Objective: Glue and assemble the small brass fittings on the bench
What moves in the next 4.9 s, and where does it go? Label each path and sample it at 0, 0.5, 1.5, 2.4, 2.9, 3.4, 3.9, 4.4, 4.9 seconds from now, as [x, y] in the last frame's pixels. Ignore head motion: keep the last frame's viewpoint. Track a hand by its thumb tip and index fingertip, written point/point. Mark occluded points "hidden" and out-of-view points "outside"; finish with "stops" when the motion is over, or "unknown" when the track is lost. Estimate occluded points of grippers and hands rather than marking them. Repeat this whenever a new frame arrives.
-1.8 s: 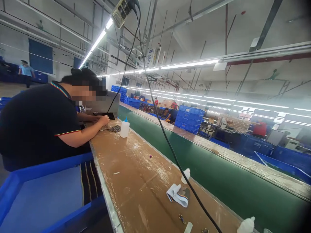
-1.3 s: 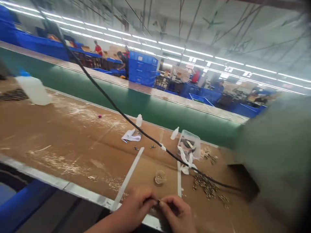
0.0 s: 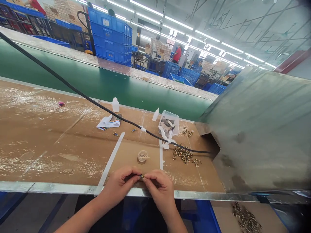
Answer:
assembled blue and brass fitting: [142, 177] [137, 187] [112, 140] stops
small blue fitting: hidden hidden hidden hidden hidden [164, 166] [142, 164] [138, 164] [134, 162]
left hand: [138, 176]/[142, 177] [130, 189]/[134, 188] unknown
right hand: [146, 179]/[143, 180] [143, 192]/[138, 191] [210, 173]/[210, 173] unknown

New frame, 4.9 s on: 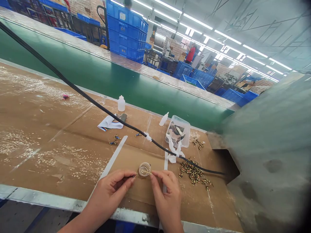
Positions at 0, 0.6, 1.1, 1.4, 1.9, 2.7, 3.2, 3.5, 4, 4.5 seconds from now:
wooden toothpick: [147, 172] [147, 172] [144, 179] [144, 179] [139, 185] [144, 180] [145, 181] [150, 172] [148, 173] [144, 181]
small blue fitting: [134, 176] [134, 177] [135, 179] [136, 180] [135, 180] [136, 182] [136, 183] [137, 183] [134, 182] [133, 182]
left hand: [134, 180]/[137, 176] [133, 182]/[137, 177] [133, 182]/[138, 179] [133, 183]/[138, 181] [133, 183]/[138, 180] [134, 184]/[140, 183] [134, 185]/[140, 186] [135, 186]/[139, 187] [133, 185]/[134, 184] [132, 185]/[133, 184]
right hand: [154, 176]/[152, 173] [154, 175]/[152, 178] [155, 180]/[153, 186] [155, 179]/[153, 184] [150, 191]/[144, 195] [156, 180]/[154, 185] [157, 179]/[155, 185] [160, 174]/[158, 178] [156, 175]/[154, 177] [154, 181]/[153, 185]

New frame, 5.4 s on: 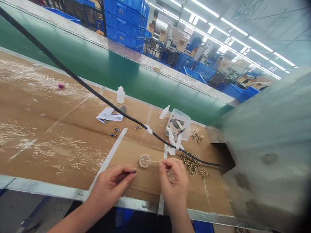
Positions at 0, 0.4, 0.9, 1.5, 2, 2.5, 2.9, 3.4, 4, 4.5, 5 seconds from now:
small blue fitting: [135, 172] [138, 176] [139, 177] [141, 180] [142, 181] [142, 181] [142, 183] [142, 187] stops
small brass cap: hidden hidden [179, 169] [145, 182] [145, 180] [145, 180] [145, 182] [145, 186] stops
left hand: [133, 176]/[135, 173] [136, 184]/[137, 176] [138, 183]/[140, 179] [138, 182]/[144, 180] [139, 183]/[145, 183] [138, 183]/[145, 182] [137, 183]/[144, 185] [136, 186]/[142, 191] stops
right hand: [161, 164]/[158, 167] [177, 166]/[174, 165] [183, 171]/[180, 170] [148, 181]/[147, 183] [147, 182]/[145, 184] [147, 183]/[145, 184] [147, 186]/[145, 189] [146, 188]/[144, 194] stops

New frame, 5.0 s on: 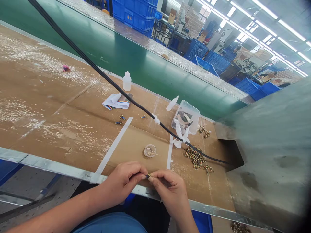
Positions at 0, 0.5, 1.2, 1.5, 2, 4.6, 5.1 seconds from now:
left hand: [143, 174]/[146, 181] [143, 174]/[146, 181] [143, 174]/[146, 180] [143, 174]/[146, 180] [143, 175]/[146, 181] [137, 153]/[140, 148] [138, 153]/[139, 148]

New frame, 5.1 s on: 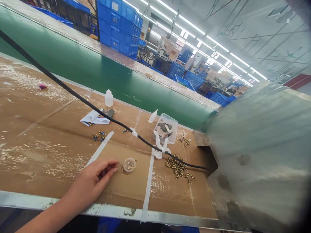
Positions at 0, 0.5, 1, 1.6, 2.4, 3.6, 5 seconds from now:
wooden toothpick: [131, 167] [131, 167] [131, 167] [131, 167] [130, 168] [126, 174] [130, 173]
small blue fitting: hidden hidden [125, 184] [122, 189] [119, 175] [121, 176] [118, 176]
left hand: [117, 170]/[119, 165] [116, 177]/[120, 170] [117, 187]/[122, 183] [117, 188]/[125, 187] [118, 179]/[120, 176] [120, 178]/[122, 177] [119, 178]/[117, 177]

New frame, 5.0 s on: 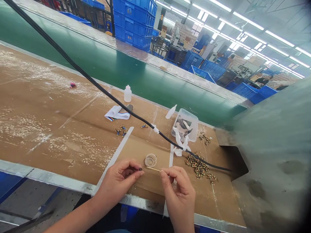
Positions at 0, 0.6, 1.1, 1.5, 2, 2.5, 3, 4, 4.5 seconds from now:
wooden toothpick: [154, 169] [149, 170] [154, 163] stops
small blue fitting: [140, 169] [140, 169] [143, 169] [143, 171] [146, 175] [147, 178] [149, 180] [150, 183] [149, 187]
small brass cap: hidden hidden hidden hidden hidden [173, 176] [157, 182] [153, 183] [152, 186]
left hand: [142, 172]/[140, 170] [142, 172]/[140, 171] [142, 176]/[140, 169] [144, 176]/[142, 173] [146, 178]/[145, 177] [146, 182]/[147, 180] [145, 181]/[148, 182] [146, 182]/[150, 184] [142, 188]/[150, 189]
right hand: [163, 173]/[160, 174] [160, 173]/[156, 176] [163, 168]/[161, 163] [191, 164]/[187, 161] [187, 170]/[181, 167] [176, 176]/[172, 174] [158, 185]/[156, 183] [155, 185]/[153, 188] [153, 187]/[152, 193]

